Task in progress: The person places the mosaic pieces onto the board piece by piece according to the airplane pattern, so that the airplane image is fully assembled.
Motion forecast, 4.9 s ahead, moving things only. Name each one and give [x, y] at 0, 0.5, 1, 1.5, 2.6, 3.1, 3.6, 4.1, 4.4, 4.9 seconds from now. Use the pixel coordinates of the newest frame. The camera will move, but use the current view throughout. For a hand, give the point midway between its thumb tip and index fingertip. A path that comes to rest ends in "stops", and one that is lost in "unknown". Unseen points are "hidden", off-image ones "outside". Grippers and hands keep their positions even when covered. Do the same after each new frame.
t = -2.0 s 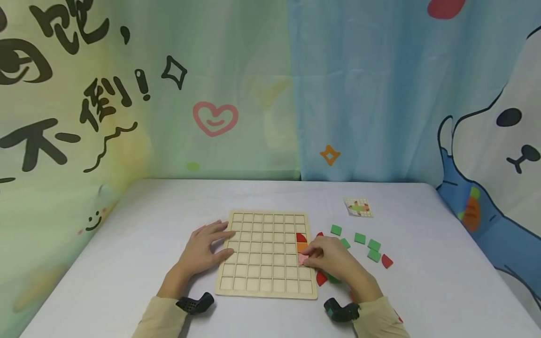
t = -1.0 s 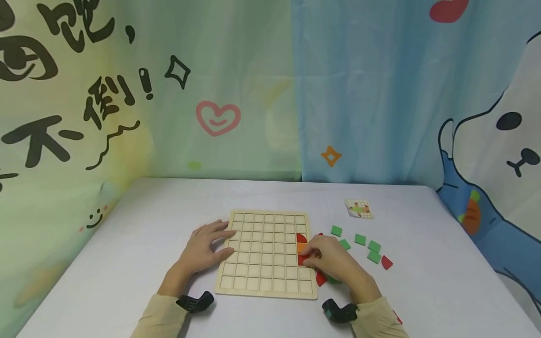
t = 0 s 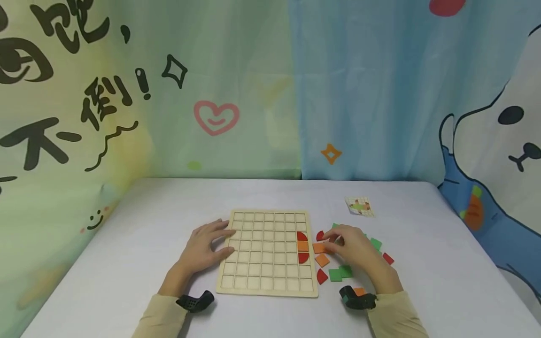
orange square tile: [328, 247] [328, 247] [329, 246] [329, 247] [328, 247] [329, 246] [328, 246] [327, 245] [328, 243] [322, 237]

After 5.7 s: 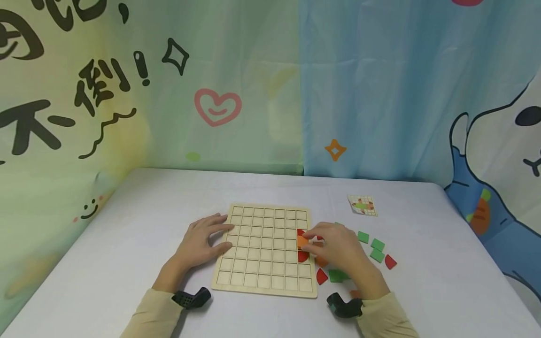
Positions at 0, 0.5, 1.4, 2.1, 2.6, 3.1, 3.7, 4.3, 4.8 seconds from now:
orange square tile: [303, 241] [292, 252] stops
right hand: [308, 241] [298, 250] [297, 254] [297, 254] [296, 254] [297, 254] [301, 250] [330, 250] [328, 257]

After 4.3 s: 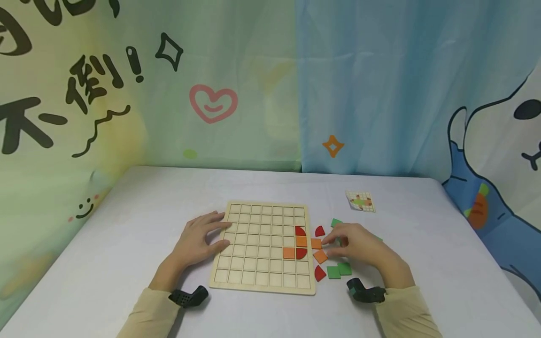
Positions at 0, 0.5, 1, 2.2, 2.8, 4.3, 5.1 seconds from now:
orange square tile: [320, 256] [321, 257] [322, 253] [312, 236] [297, 235] [290, 240] [289, 241]
right hand: [328, 247] [326, 254] [328, 252] [319, 236] [304, 234] [297, 238] [297, 239]

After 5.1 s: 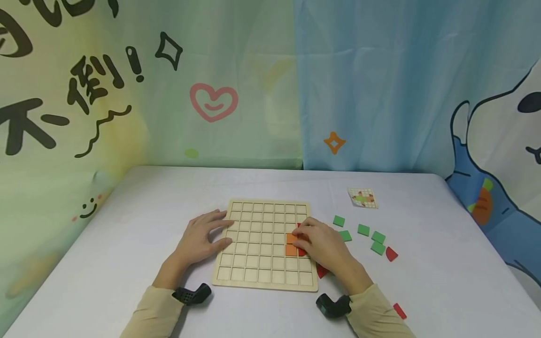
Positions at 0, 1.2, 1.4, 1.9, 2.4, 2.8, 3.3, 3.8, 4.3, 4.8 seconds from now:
right hand: [299, 236] [302, 236] [302, 237] [320, 226] [325, 237] [325, 239] [331, 236] [366, 223] [381, 232] [377, 230]

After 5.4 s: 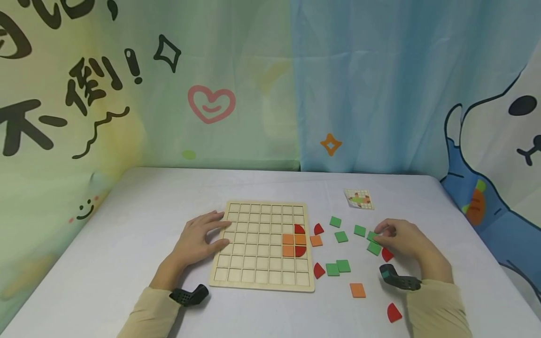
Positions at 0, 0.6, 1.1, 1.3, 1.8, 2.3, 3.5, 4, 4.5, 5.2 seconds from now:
green square tile: [373, 237] [370, 234] [367, 231] [369, 229] [351, 216] [325, 214] [282, 234] [279, 238] stops
right hand: [377, 235] [370, 235] [369, 231] [370, 228] [354, 215] [329, 214] [288, 232] [285, 235] stops

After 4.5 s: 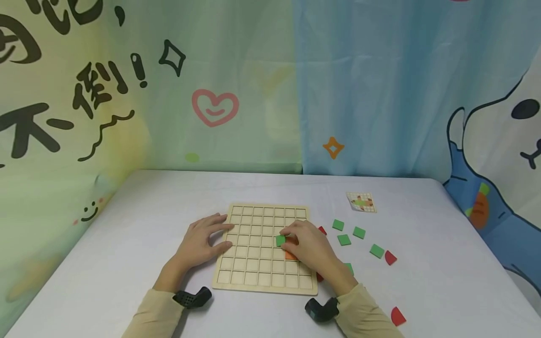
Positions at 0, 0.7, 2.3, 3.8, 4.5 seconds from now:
right hand: [287, 238] [287, 238] [289, 235] [366, 235] [365, 234]

